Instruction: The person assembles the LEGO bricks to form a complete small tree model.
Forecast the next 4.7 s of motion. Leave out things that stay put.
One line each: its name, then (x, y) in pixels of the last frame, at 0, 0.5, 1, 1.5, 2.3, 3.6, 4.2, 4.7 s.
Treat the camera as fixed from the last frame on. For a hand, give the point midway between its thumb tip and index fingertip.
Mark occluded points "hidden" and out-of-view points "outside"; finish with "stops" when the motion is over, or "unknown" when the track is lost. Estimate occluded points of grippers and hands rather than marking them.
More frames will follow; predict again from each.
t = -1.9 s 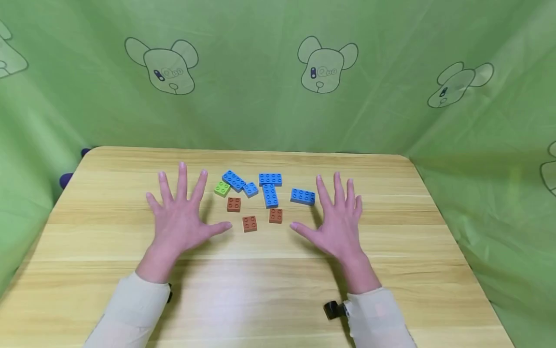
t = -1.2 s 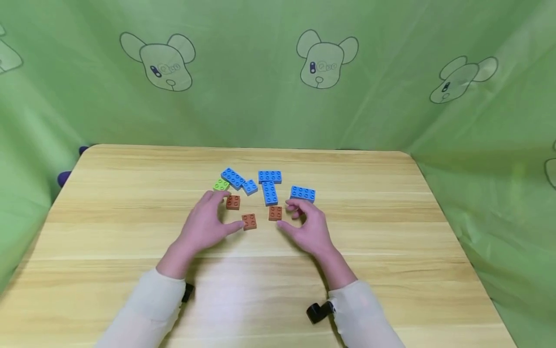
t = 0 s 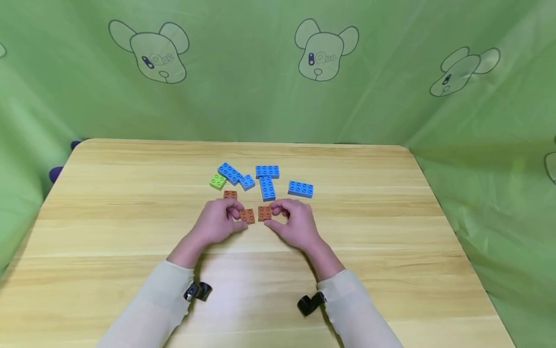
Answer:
brown square brick: (247, 216) (249, 209) (255, 210) (259, 211) stops
brown square brick: (265, 213) (262, 213) (261, 214) (262, 218) (261, 219) (260, 219) (259, 221) (257, 222)
left hand: (259, 218) (261, 212) (267, 212) (271, 212) (274, 211) (274, 212) (265, 204) (250, 198)

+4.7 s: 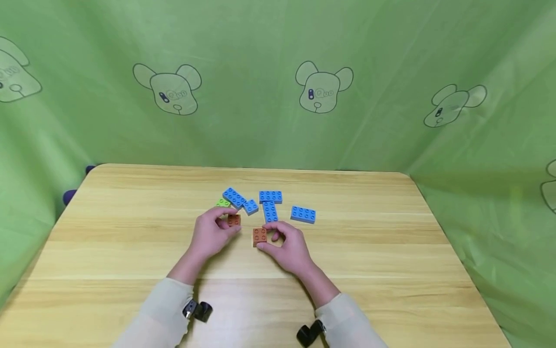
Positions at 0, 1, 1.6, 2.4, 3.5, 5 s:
brown square brick: (234, 220) (233, 223) (241, 224) (253, 229) (259, 231) (259, 231)
left hand: (253, 219) (248, 222) (257, 223) (267, 228) (274, 231) (274, 230)

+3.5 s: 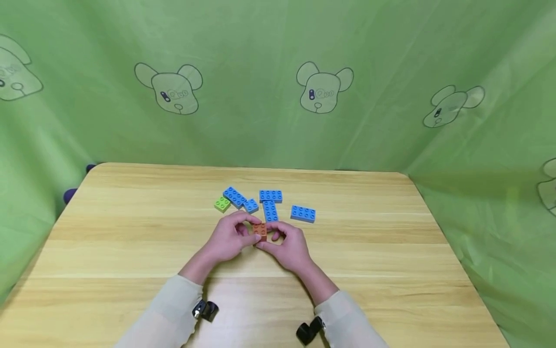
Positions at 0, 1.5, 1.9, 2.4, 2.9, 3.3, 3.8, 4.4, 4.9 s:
lime green square brick: (222, 204) (222, 204) (222, 204) (222, 204) (215, 194) (210, 188) stops
left hand: (274, 230) (275, 229) (274, 230) (259, 215) (242, 203) (241, 196) (244, 201) (241, 205) (245, 202)

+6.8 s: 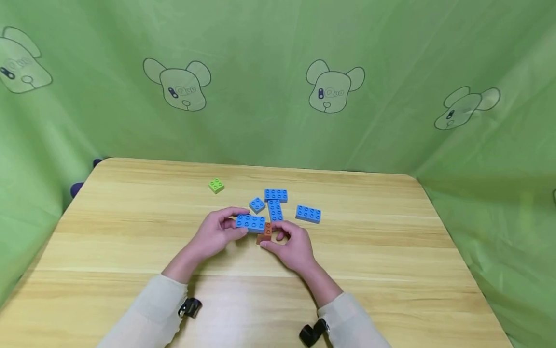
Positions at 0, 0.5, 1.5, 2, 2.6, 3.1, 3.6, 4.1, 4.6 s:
blue rectangular brick: (275, 210) (275, 210) (275, 210) (275, 210) (275, 210) (275, 211) (278, 215) (281, 221) (281, 226)
left hand: (262, 220) (267, 223) (268, 224) (272, 226) stops
right hand: (278, 233) (278, 233) (278, 232) (282, 233) (290, 215) (290, 216) (296, 218) (300, 223) (300, 223)

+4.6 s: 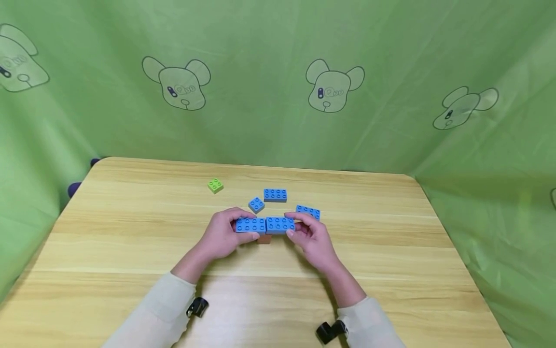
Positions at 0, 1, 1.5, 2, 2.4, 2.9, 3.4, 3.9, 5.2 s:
left hand: (272, 226) (272, 227) (272, 226) (272, 226) (272, 227) (271, 226) (271, 226) (270, 226) (260, 200)
right hand: (300, 223) (290, 223) (289, 224) (291, 225) (291, 227) (310, 221) (305, 224) (311, 220) (292, 224)

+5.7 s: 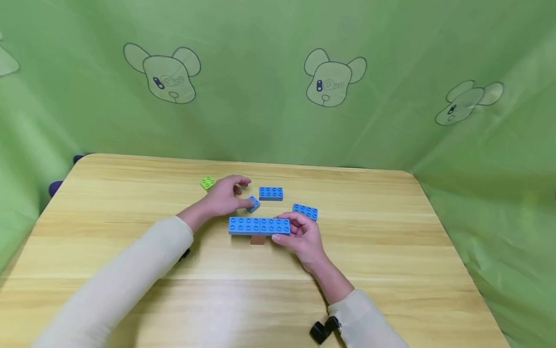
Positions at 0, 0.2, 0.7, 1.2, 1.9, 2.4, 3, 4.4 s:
blue rectangular brick: (271, 193) (271, 193) (271, 193) (269, 191) (255, 190) (251, 203) (252, 216) (251, 218)
left hand: (267, 192) (271, 190) (281, 191) (280, 189) (264, 188) (259, 202) (260, 213) (269, 218)

